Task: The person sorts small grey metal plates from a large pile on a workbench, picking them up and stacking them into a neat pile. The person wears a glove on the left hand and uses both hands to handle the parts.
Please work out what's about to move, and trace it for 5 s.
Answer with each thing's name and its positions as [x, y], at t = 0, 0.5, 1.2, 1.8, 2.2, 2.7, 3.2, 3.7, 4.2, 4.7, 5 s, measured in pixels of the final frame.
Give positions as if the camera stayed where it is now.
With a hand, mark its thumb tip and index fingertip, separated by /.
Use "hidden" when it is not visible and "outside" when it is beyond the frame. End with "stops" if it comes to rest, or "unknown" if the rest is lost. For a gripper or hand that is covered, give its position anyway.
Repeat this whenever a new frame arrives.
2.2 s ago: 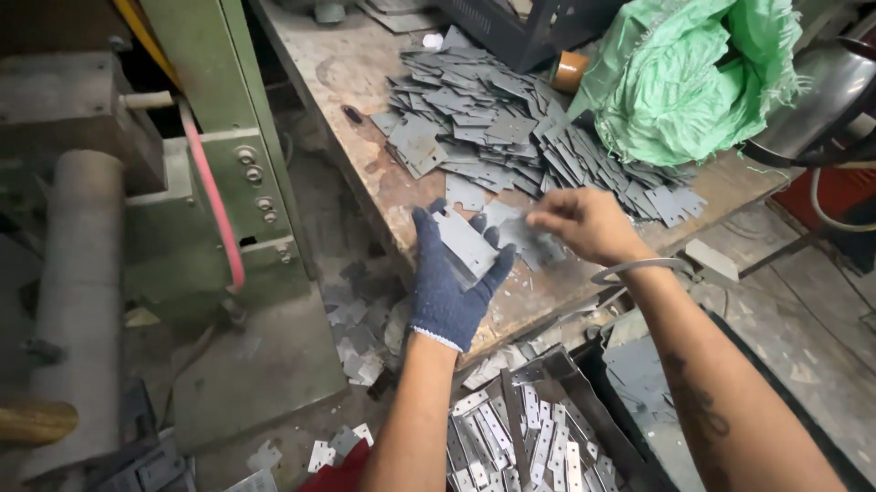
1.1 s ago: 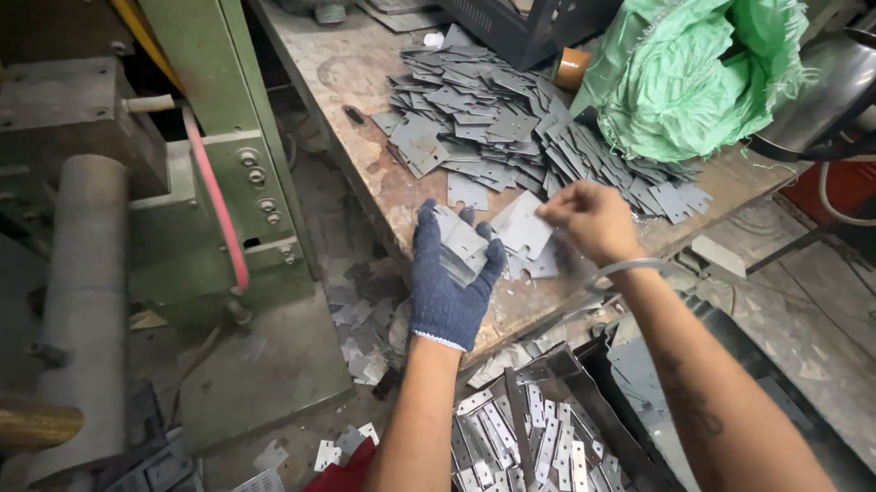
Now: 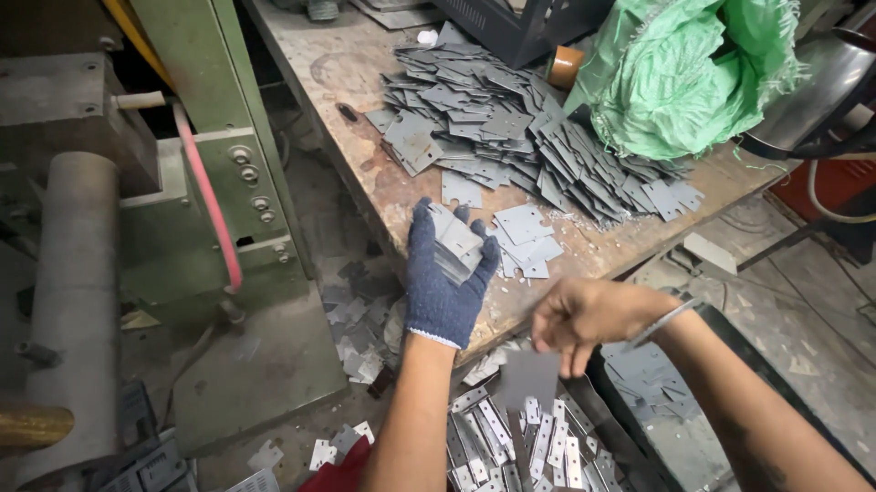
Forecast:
grey metal plate: [528, 379] [522, 352] [513, 353] [484, 398] hidden hidden hidden hidden hidden hidden hidden
grey metal plate: [520, 223] [520, 223] [520, 223] [520, 223] [520, 223] [512, 211] [463, 227] hidden hidden hidden hidden
grey metal plate: hidden hidden hidden hidden hidden hidden hidden [510, 226] [474, 228] [467, 233] [477, 239]
left hand: [417, 212]/[440, 203] [419, 212]/[438, 204] [423, 214]/[447, 209] [422, 215]/[442, 207] [421, 212]/[444, 206] [422, 211]/[443, 204] [426, 207]/[453, 198] [424, 210]/[443, 205] [432, 208]/[459, 201] [430, 214]/[462, 201] [446, 216]/[453, 199]
right hand: [550, 347]/[548, 348] [545, 334]/[539, 333] [550, 367]/[533, 355] [518, 379]/[507, 384] [542, 286]/[533, 289] [508, 233]/[537, 203] [469, 217]/[469, 202] [505, 249]/[527, 217] [473, 198]/[492, 187] [476, 238]/[490, 203] [481, 262]/[494, 237]

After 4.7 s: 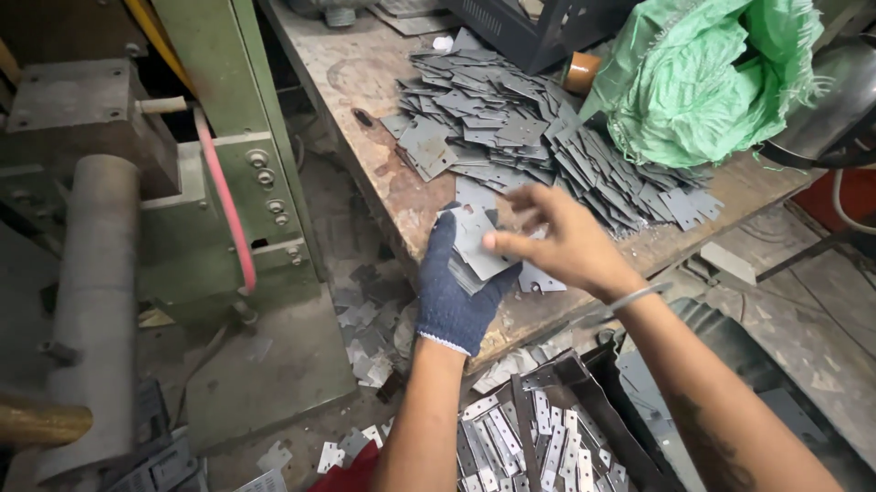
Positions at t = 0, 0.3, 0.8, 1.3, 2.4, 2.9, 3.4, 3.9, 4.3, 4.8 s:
thick stack of grey metal plates: [475, 254] [472, 254] [475, 253] [483, 256] [469, 250] [505, 290] [603, 260] [634, 254] [618, 253] [619, 247]
grey metal plate: [478, 239] [488, 246] [513, 210] [481, 250] hidden hidden hidden hidden hidden hidden
left hand: [441, 220]/[473, 207] [457, 222]/[464, 206] [449, 221]/[452, 210] [444, 212]/[491, 203] [502, 276]/[455, 215] [516, 311]/[518, 278] [577, 236]/[541, 206] [523, 226]/[506, 205] stops
right hand: [487, 245]/[501, 210] [491, 268]/[505, 244] [521, 221]/[531, 216] [476, 313]/[479, 200] [510, 292]/[542, 237] [524, 318]/[508, 320] [613, 272]/[593, 270] [651, 264]/[633, 260] [635, 258]/[628, 264] [603, 258]/[621, 203]

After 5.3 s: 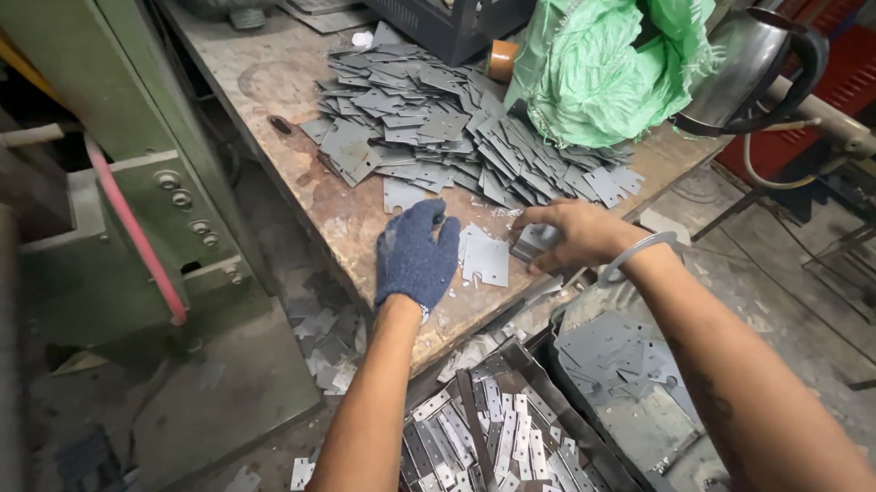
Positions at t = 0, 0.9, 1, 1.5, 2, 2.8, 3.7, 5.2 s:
thin stack of grey metal plates: hidden hidden hidden hidden hidden [433, 224] [490, 214] [494, 213]
left hand: [453, 222]/[440, 205] [431, 211]/[432, 196] [427, 211]/[427, 195] [417, 230]/[420, 195] [398, 210]/[394, 187] [433, 212]/[437, 191] [430, 279]/[443, 236] [430, 255]/[421, 235]
right hand: [535, 272]/[520, 227] [465, 256]/[475, 208] [451, 262]/[475, 214] [455, 260]/[479, 208] [441, 235]/[464, 193] [452, 222]/[470, 184] [489, 204]/[499, 176] [485, 207]/[482, 186]

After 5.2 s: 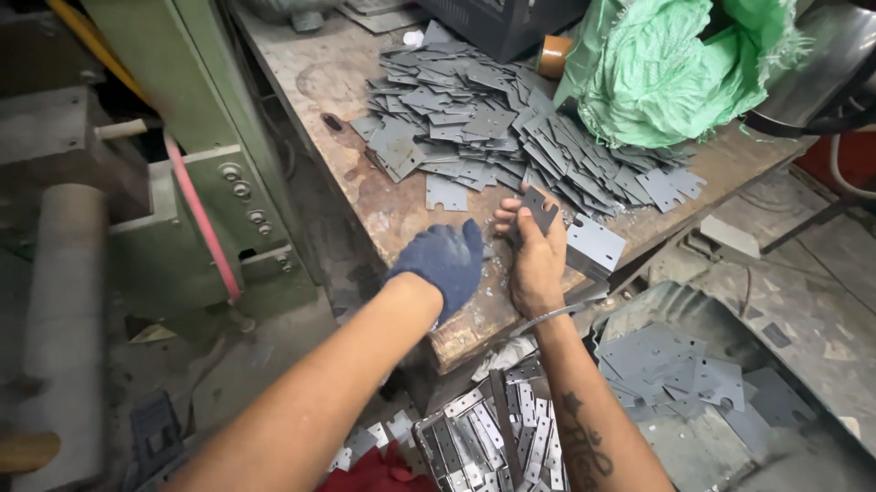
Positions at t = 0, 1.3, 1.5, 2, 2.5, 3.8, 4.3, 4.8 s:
left hand: [466, 254]/[458, 234] [445, 183]/[427, 172] [461, 169]/[443, 145] [493, 177]/[490, 124] [473, 160]/[471, 148] [493, 214]/[502, 223] [494, 195]/[463, 165] [489, 169]/[476, 167]
right hand: [525, 208]/[523, 186] [520, 207]/[531, 183] [521, 206]/[532, 183] [519, 210]/[529, 188] [527, 199]/[536, 178] [555, 206]/[535, 190] [533, 207]/[553, 184] [530, 203]/[556, 176]

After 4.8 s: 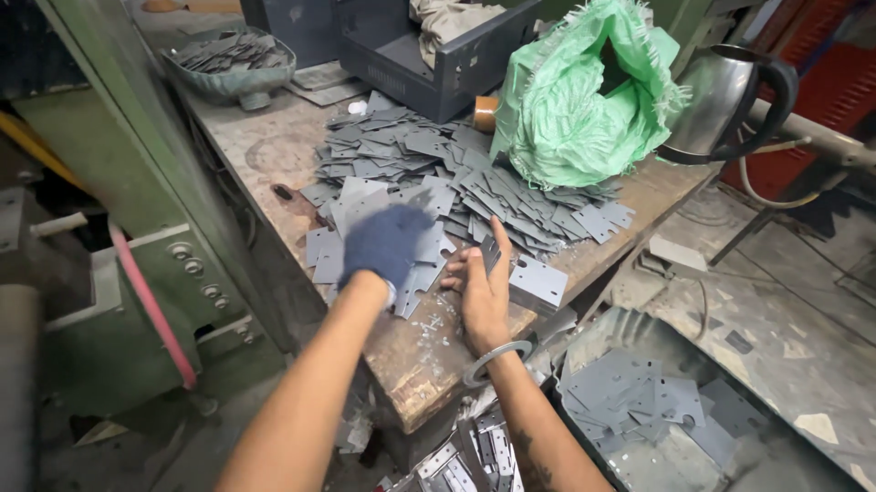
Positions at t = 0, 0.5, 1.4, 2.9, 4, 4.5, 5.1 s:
thin stack of grey metal plates: [489, 254] [487, 250] [491, 272] [492, 260] [473, 255] [475, 264] [472, 267]
left hand: [430, 223]/[419, 222] [385, 200]/[390, 194] [431, 275]/[414, 252] [409, 246]/[404, 230] [382, 349]/[372, 319] [402, 294]/[374, 261] [403, 231]/[393, 210]
right hand: [474, 250]/[496, 221] [475, 249]/[488, 222] [495, 246]/[500, 224] [479, 246]/[496, 223] [452, 254]/[462, 223] [450, 257]/[456, 238] [451, 257]/[456, 243]

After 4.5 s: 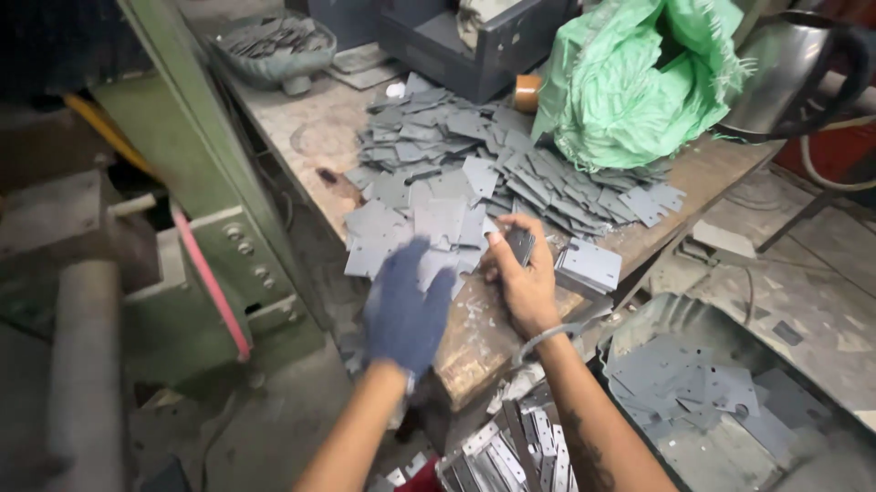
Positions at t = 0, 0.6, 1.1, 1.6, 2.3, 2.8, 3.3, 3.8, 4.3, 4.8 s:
thin stack of grey metal plates: [517, 246] [514, 249] [512, 249] [520, 257] [521, 258] [509, 272] [498, 283] stops
grey metal plate: hidden hidden [424, 205] [462, 197] hidden hidden hidden hidden hidden hidden
left hand: [447, 274]/[419, 241] [443, 212]/[431, 192] [407, 180]/[400, 170] [440, 186]/[435, 159] [474, 222]/[458, 190] [435, 230]/[420, 198] [441, 214]/[426, 182] [437, 247]/[439, 213] [479, 247]/[489, 231] [451, 255]/[456, 229]
right hand: [492, 238]/[498, 220] [493, 239]/[497, 225] [493, 240]/[495, 225] [521, 230]/[508, 219] [572, 217]/[522, 216] [539, 230]/[513, 237] [524, 247]/[498, 247] [527, 257]/[502, 251] [548, 256]/[494, 250] [552, 264]/[511, 253]

